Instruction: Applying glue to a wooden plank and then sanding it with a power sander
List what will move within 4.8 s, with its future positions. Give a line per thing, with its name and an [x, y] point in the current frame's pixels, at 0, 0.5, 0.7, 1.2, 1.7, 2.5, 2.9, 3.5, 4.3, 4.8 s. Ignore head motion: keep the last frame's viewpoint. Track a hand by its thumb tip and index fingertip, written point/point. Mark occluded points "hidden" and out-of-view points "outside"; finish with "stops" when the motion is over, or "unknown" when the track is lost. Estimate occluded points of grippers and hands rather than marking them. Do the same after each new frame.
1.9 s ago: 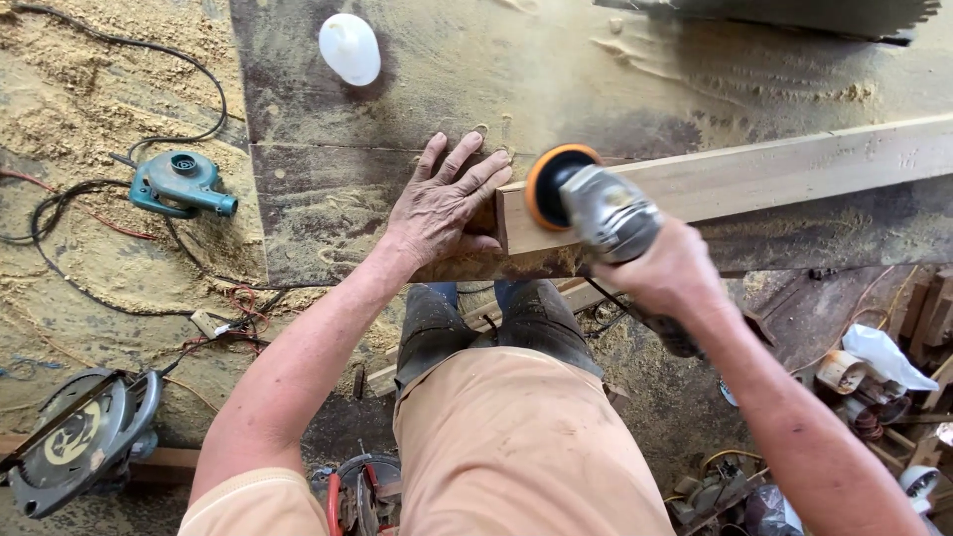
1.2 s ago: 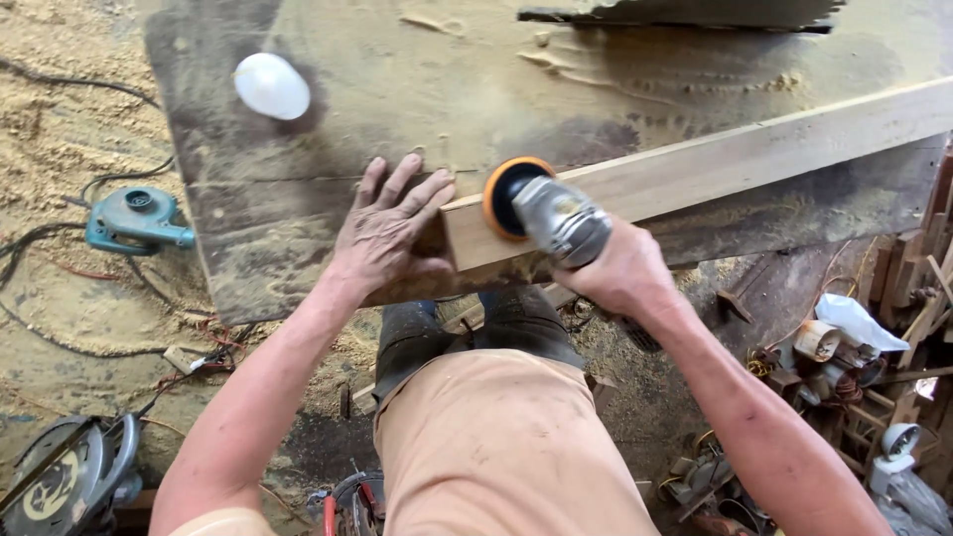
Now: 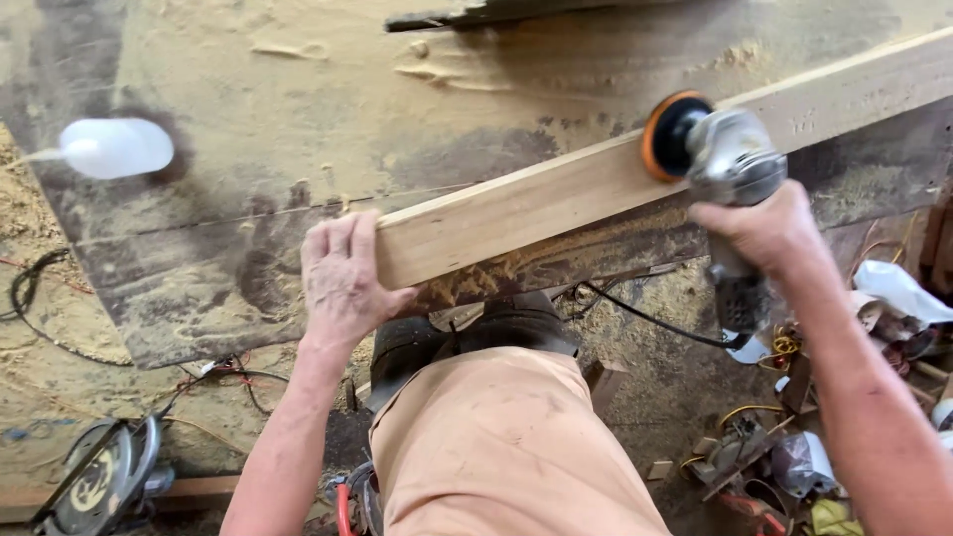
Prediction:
power sander with orange disc: [733, 167] [530, 245] [608, 236] [775, 163] [940, 97] [850, 135] [724, 188] [674, 219] [945, 125] [935, 128]
long pale wooden plank: [700, 141] [630, 187] [523, 209] [504, 219] [561, 195] [537, 204] [532, 205] [523, 209] [536, 205] [531, 205]
left hand: [415, 292]/[370, 212] [357, 321]/[324, 256] [238, 367]/[193, 283] [414, 277]/[352, 225] [415, 236]/[365, 227] [422, 237]/[371, 224] [406, 231]/[375, 221] [413, 237]/[373, 219] [405, 237]/[371, 225] [395, 239]/[366, 226]
right hand: [692, 215]/[708, 201] [506, 302]/[535, 279] [586, 289]/[593, 276] [739, 208]/[742, 202] [892, 133]/[903, 126] [807, 181]/[818, 176] [686, 242]/[708, 226] [653, 273]/[670, 248] [895, 162]/[900, 156] [890, 169]/[897, 160]

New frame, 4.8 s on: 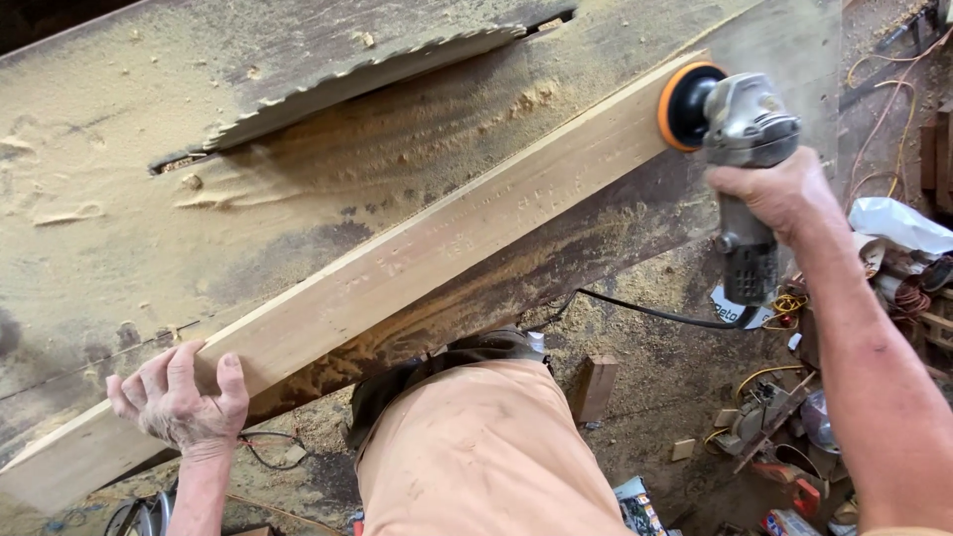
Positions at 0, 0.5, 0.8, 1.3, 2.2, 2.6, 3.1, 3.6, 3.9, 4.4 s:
power sander with orange disc: [744, 134] [582, 210] [490, 273] [362, 347] [699, 166] [770, 115] [642, 150] [445, 260] [345, 327] [311, 338]
long pale wooden plank: [384, 274] [379, 277] [368, 285] [362, 289] [390, 275] [406, 265] [410, 257] [345, 291] [287, 322] [305, 317]
left hand: [224, 354]/[199, 345] [226, 353]/[197, 346] [225, 354]/[205, 342] [203, 367]/[192, 344] [211, 361]/[201, 339] [210, 365]/[203, 342] [215, 368]/[211, 348] [181, 381]/[168, 349] [128, 417]/[72, 388] [128, 411]/[101, 380]
right hand: [710, 184]/[721, 169] [566, 266]/[572, 246] [465, 328]/[499, 296] [366, 395]/[408, 354] [664, 216]/[673, 198] [733, 161]/[742, 155] [620, 206]/[628, 194] [430, 317]/[462, 275] [341, 378]/[378, 333] [317, 397]/[362, 352]

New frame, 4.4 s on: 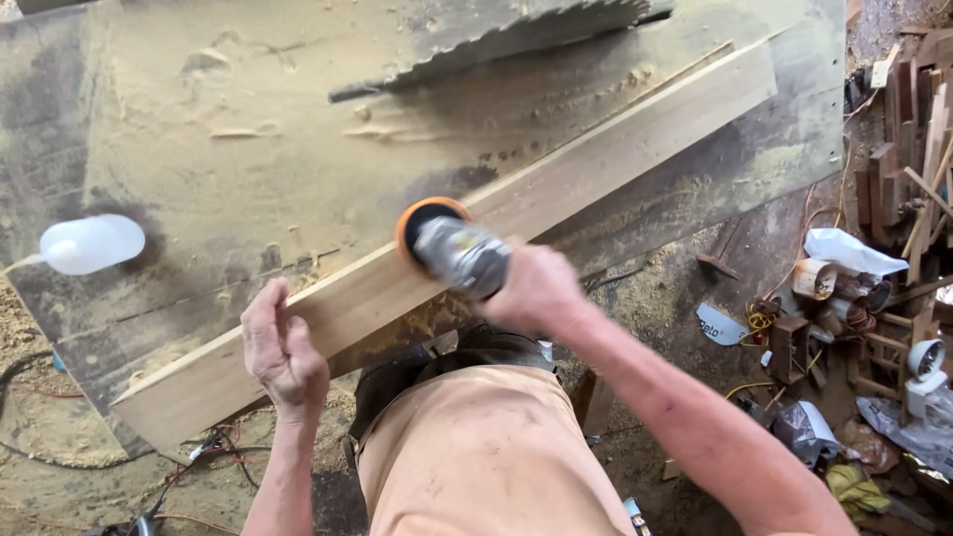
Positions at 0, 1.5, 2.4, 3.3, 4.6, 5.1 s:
power sander with orange disc: [463, 256] [808, 76] [552, 204] [541, 223] [804, 79] [763, 128]
long pale wooden plank: [462, 235] [488, 227] [447, 242] [455, 245] [492, 223] [503, 220]
left hand: [293, 316]/[278, 279] [371, 289]/[336, 274] [350, 306]/[321, 265] [365, 292]/[337, 268] stops
right hand: [472, 308]/[503, 274] [782, 118]/[785, 110] [539, 257]/[557, 231] [533, 270]/[560, 238] [777, 114]/[787, 108] [740, 169]/[744, 154]

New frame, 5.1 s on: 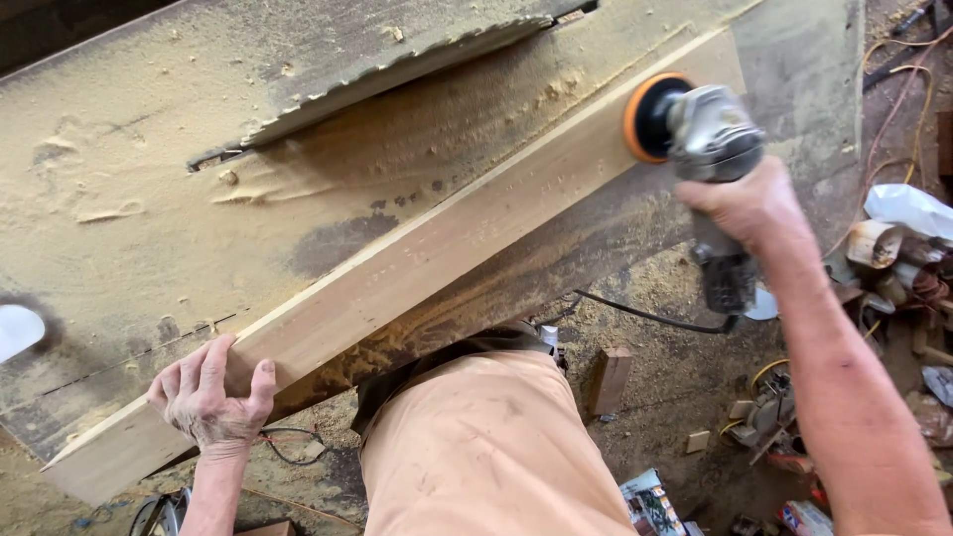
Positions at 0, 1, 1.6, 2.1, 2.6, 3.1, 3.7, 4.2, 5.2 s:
power sander with orange disc: [712, 146] [410, 307] [558, 251] [722, 157] [792, 89] [776, 108] [530, 243] [448, 287] [783, 69]
long pale wooden plank: [421, 258] [368, 288] [405, 278] [422, 257] [431, 257] [433, 254] [395, 276] [377, 290] [414, 268]
left hand: [263, 361]/[233, 339] [223, 367]/[220, 341] [251, 357]/[231, 340] [243, 358]/[230, 339] [243, 358]/[230, 340] [246, 358]/[232, 338] [250, 361]/[231, 343] [242, 361]/[226, 341] [238, 365]/[227, 342]
right hand: [681, 198]/[693, 176] [404, 361]/[441, 325] [529, 305]/[557, 280] [687, 207]/[701, 190] [754, 138]/[768, 124] [739, 160]/[752, 138] [505, 307]/[534, 278] [436, 342]/[474, 307] [744, 119]/[765, 103]

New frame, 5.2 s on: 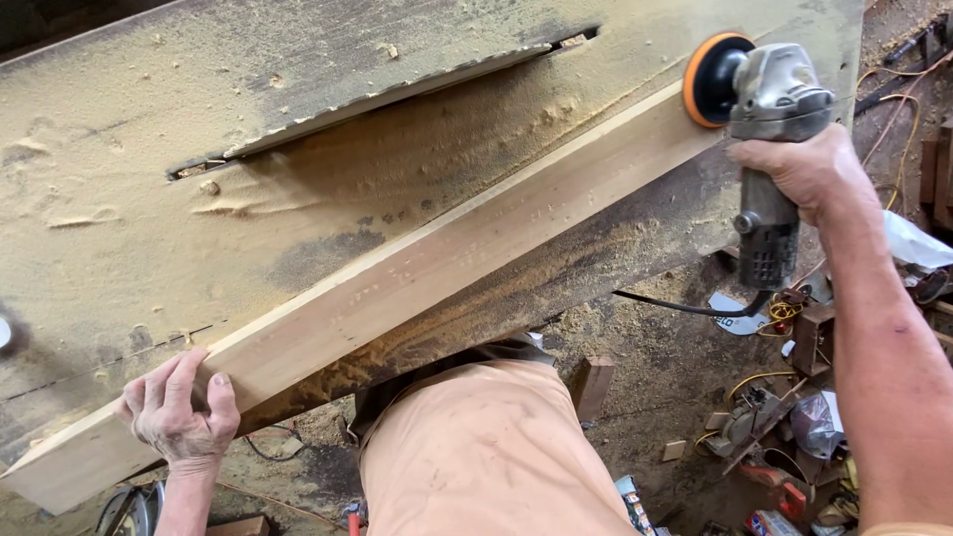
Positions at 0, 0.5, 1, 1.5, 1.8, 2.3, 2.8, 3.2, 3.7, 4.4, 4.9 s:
power sander with orange disc: [774, 110] [711, 150] [480, 263] [315, 349] [332, 343] [506, 249] [695, 162] [764, 140] [688, 191] [589, 235] [511, 277]
long pale wooden plank: [399, 280] [390, 285] [300, 332] [210, 403] [253, 378] [335, 321] [387, 291] [402, 282] [401, 286] [349, 314] [349, 316]
left hand: [213, 375]/[202, 351] [215, 378]/[202, 355] [197, 399]/[176, 364] [113, 447]/[72, 410] [150, 434]/[114, 388] [233, 385]/[200, 343] [245, 378]/[204, 348] [244, 377]/[204, 353] stops
right hand: [735, 157]/[755, 141] [679, 202]/[693, 188] [460, 322]/[484, 293] [300, 408]/[348, 357] [333, 394]/[372, 351] [493, 313]/[512, 278] [664, 218]/[679, 196] [726, 191]/[740, 173] [650, 236]/[664, 217] [559, 286]/[576, 276] [485, 333]/[512, 306]

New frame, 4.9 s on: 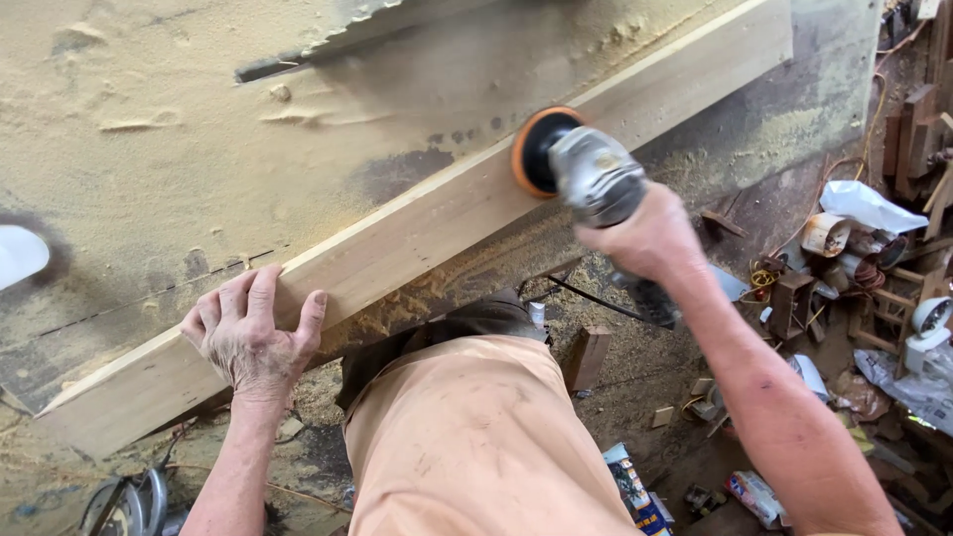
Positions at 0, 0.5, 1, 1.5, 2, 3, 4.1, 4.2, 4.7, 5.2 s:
power sander with orange disc: [597, 180] [639, 179] [784, 100] [839, 59] [670, 120] [210, 375] [756, 69] [794, 55] [649, 145] [544, 204]
long pale wooden plank: [439, 217] [447, 215] [441, 219] [453, 213] [461, 206] [438, 212] stops
left hand: [322, 292]/[280, 270] [316, 291]/[271, 268] [319, 292]/[275, 267] [318, 296]/[269, 269] [313, 299]/[253, 259] [422, 416]/[434, 365] [813, 185]/[786, 183] [832, 175]/[808, 181] [737, 245]/[726, 222] [686, 287]/[680, 262]
right hand: [571, 238]/[593, 213] [616, 230]/[629, 211] [748, 146]/[755, 128] [798, 102]/[808, 93] [647, 176]/[665, 154] [218, 432]/[226, 387] [725, 127]/[739, 111] [753, 113]/[766, 101] [636, 198]/[660, 172] [571, 243]/[598, 205]

